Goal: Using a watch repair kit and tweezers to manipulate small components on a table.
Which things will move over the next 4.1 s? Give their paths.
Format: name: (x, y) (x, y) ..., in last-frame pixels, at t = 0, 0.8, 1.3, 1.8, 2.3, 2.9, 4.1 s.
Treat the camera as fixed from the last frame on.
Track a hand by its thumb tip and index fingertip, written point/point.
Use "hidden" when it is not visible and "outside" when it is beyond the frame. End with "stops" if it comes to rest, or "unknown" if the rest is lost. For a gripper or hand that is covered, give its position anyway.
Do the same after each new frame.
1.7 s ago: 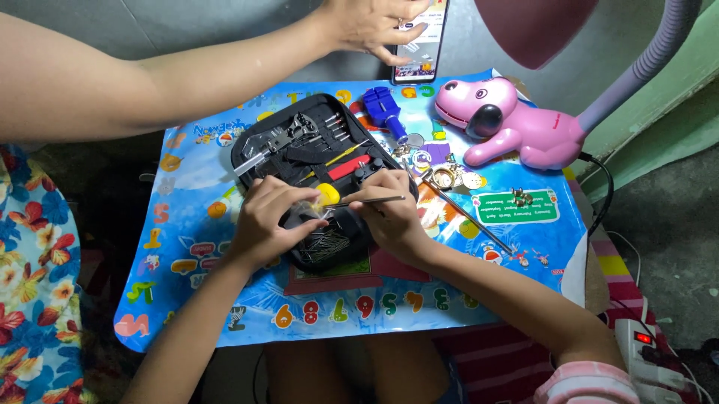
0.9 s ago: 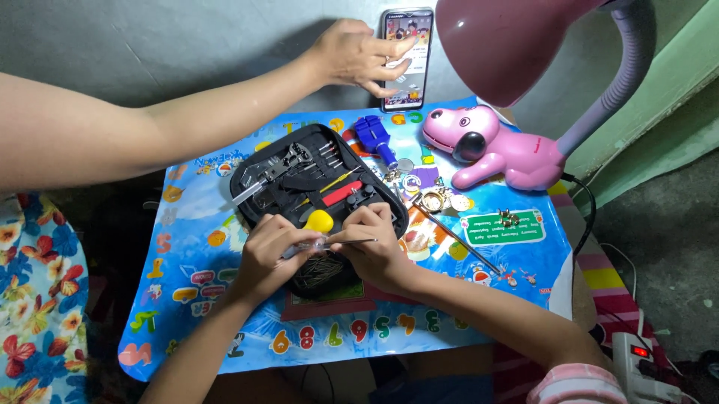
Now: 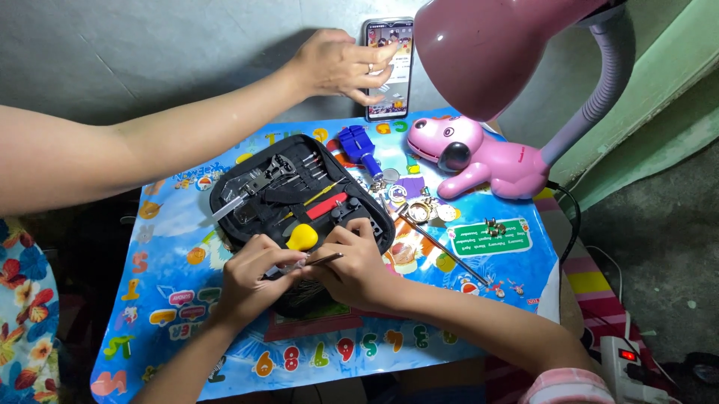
metal tweezers: (319, 260) (357, 236) (348, 261) (344, 264) (339, 268) (339, 265) (329, 267)
small clear plastic container: (290, 267) (300, 264) (294, 254) (291, 250) (287, 250) (280, 243) (293, 264)
left hand: (304, 264)/(304, 257) (305, 270)/(303, 249) (301, 261)/(298, 239) (304, 258)/(296, 235) (303, 255)/(295, 235) (296, 249)/(287, 230) (301, 255)/(301, 251)
right hand: (298, 267)/(307, 262) (343, 241)/(326, 239) (333, 263)/(319, 248) (328, 264)/(315, 251) (321, 269)/(312, 253) (322, 263)/(311, 249) (305, 266)/(304, 258)

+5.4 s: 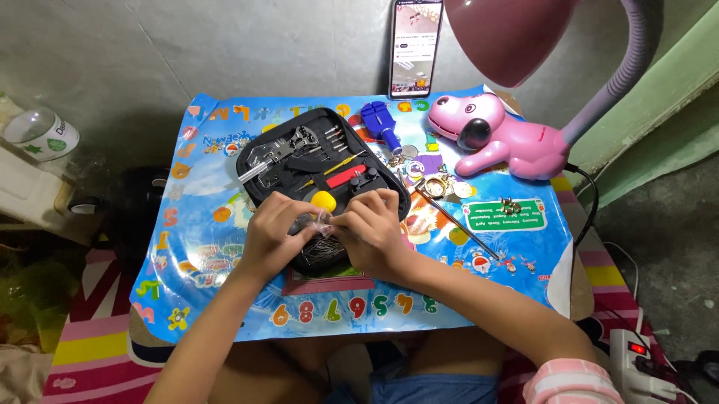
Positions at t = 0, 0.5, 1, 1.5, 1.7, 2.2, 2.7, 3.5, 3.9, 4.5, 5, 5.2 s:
metal tweezers: (331, 228) (350, 237) (344, 250) (354, 209) (413, 103) (454, 25) (450, 25) (437, 28) (438, 28) (442, 32) (441, 38) (437, 44)
small clear plastic container: (313, 223) (292, 203) (257, 201) (277, 190) (283, 193) (282, 195) stops
left hand: (315, 219)/(316, 213) (293, 199)/(294, 186) (273, 196)/(253, 192) (295, 186)/(277, 177) (297, 189)/(283, 187) (295, 192)/(283, 185) (295, 193)/(283, 184) (296, 194)/(284, 183) (296, 194)/(284, 183) (295, 194)/(283, 184) (296, 195)/(284, 183) (298, 198)/(287, 193)
right hand: (324, 224)/(329, 221) (334, 223)/(319, 215) (320, 240)/(315, 226) (346, 191)/(345, 188) (394, 98)/(408, 87) (427, 26)/(449, 1) (423, 29)/(453, 6) (406, 32)/(444, 10) (416, 31)/(443, 12) (431, 33)/(449, 13) (437, 30)/(451, 13) (430, 32)/(444, 33)

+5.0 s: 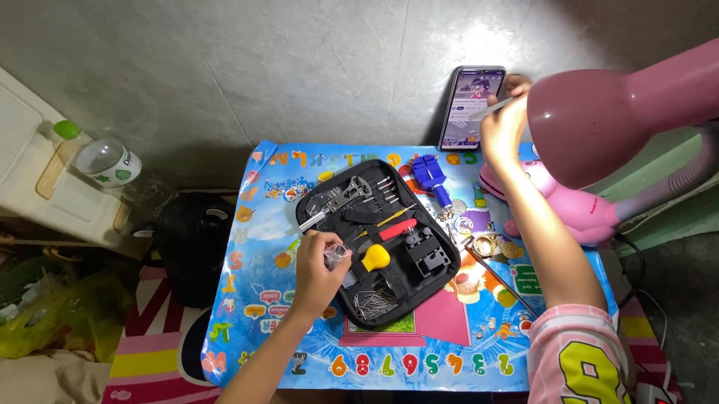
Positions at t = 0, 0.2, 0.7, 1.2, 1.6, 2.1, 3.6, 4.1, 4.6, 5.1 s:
metal tweezers: (497, 107) (497, 119) (491, 150) (428, 267) (407, 302) (389, 308) (375, 320) (387, 313) (384, 318) (384, 321)
small clear plastic container: (336, 256) (338, 260) (333, 257) (330, 259) (339, 269) (340, 272) (345, 290) (354, 293) stops
left hand: (350, 255)/(340, 244) (352, 258)/(344, 255) (355, 256)/(336, 253) (341, 256)/(326, 251) (359, 264)/(339, 253) (352, 267)/(338, 258) (368, 290)/(358, 270) (373, 309)/(365, 270) (369, 320)/(366, 274) (370, 316)/(369, 275)
right hand: (493, 99)/(509, 86) (490, 107)/(505, 110) (461, 154)/(479, 153) (405, 260)/(418, 247) (385, 299)/(400, 287) (363, 304)/(382, 306) (363, 310)/(363, 317) (372, 298)/(375, 304) (374, 300)/(372, 312) (373, 301)/(370, 313)

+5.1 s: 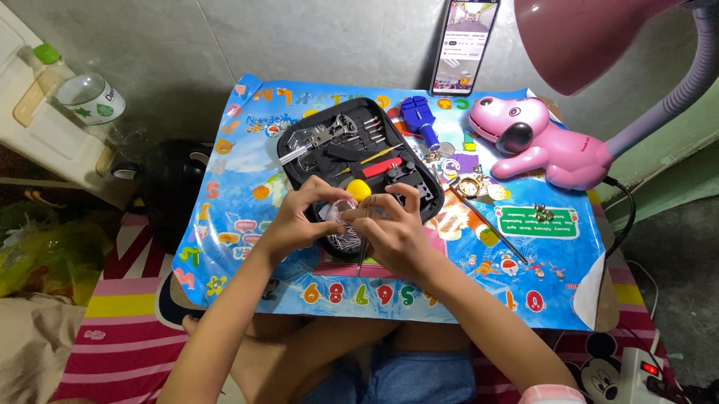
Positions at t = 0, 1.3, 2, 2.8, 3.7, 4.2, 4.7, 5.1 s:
metal tweezers: (364, 238) (426, 224) (421, 216) (408, 237) (400, 236) (397, 233) (417, 220) (415, 221)
small clear plastic container: (338, 212) (330, 192) (344, 162) (334, 196) (334, 198) (332, 204) (344, 212) (354, 222)
left hand: (350, 235)/(351, 195) (341, 202)/(333, 174) (356, 171)/(350, 149) (344, 210)/(341, 184) (346, 211)/(342, 187) (349, 217)/(348, 192) (354, 228)/(357, 203) (360, 236)/(365, 212)
right hand: (354, 221)/(351, 228) (394, 223)/(389, 212) (384, 220)/(379, 201) (371, 224)/(374, 214) (366, 232)/(379, 235) (366, 233)/(379, 236) (381, 218)/(384, 226) (375, 217)/(380, 223)

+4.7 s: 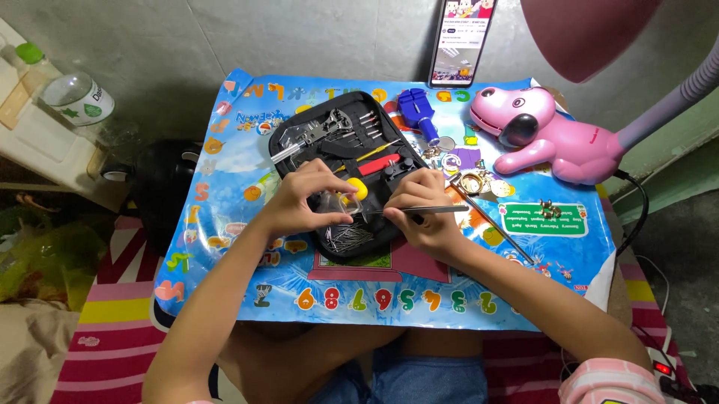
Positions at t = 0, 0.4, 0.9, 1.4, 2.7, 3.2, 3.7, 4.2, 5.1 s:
metal tweezers: (421, 210) (419, 211) (397, 237) (387, 230) (400, 210) (396, 215) (399, 219) (395, 222) (387, 242)
small clear plastic container: (342, 203) (352, 213) (355, 218) (352, 221) (329, 186) (329, 188) stops
left hand: (353, 220)/(355, 192) (359, 229)/(364, 202) (362, 234)/(367, 207) (368, 237)/(370, 213) (344, 202)/(341, 169) (341, 206)/(349, 165) (334, 214)/(341, 178) (336, 216)/(346, 185) (337, 207)/(343, 181)
right hand: (382, 208)/(385, 217) (375, 207)/(381, 214) (354, 223)/(368, 223) (353, 235)/(367, 226) (387, 207)/(368, 188) (382, 213)/(367, 201) (378, 218)/(375, 217) (373, 221)/(375, 219) (366, 240)/(367, 238)

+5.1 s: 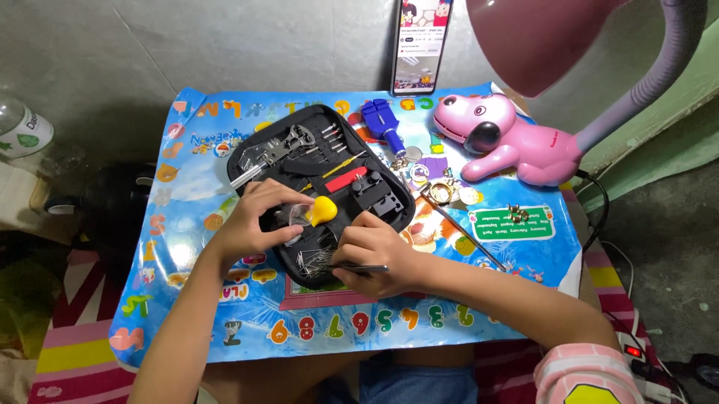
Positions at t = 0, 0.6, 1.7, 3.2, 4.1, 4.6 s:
metal tweezers: (355, 267) (356, 262) (358, 251) (344, 252) (337, 249) (374, 239)
small clear plastic container: (293, 217) (294, 216) (292, 219) (302, 240) (304, 246) (294, 231)
left hand: (304, 231)/(309, 203) (301, 230)/(304, 205) (304, 232)/(308, 205) (323, 262)/(322, 232) (304, 262)/(319, 237) (301, 246)/(310, 215)
right hand: (333, 267)/(335, 265) (334, 254)/(340, 254) (331, 247)/(333, 242) (320, 247)/(324, 247) (313, 252)/(319, 244) (356, 238)/(345, 239)

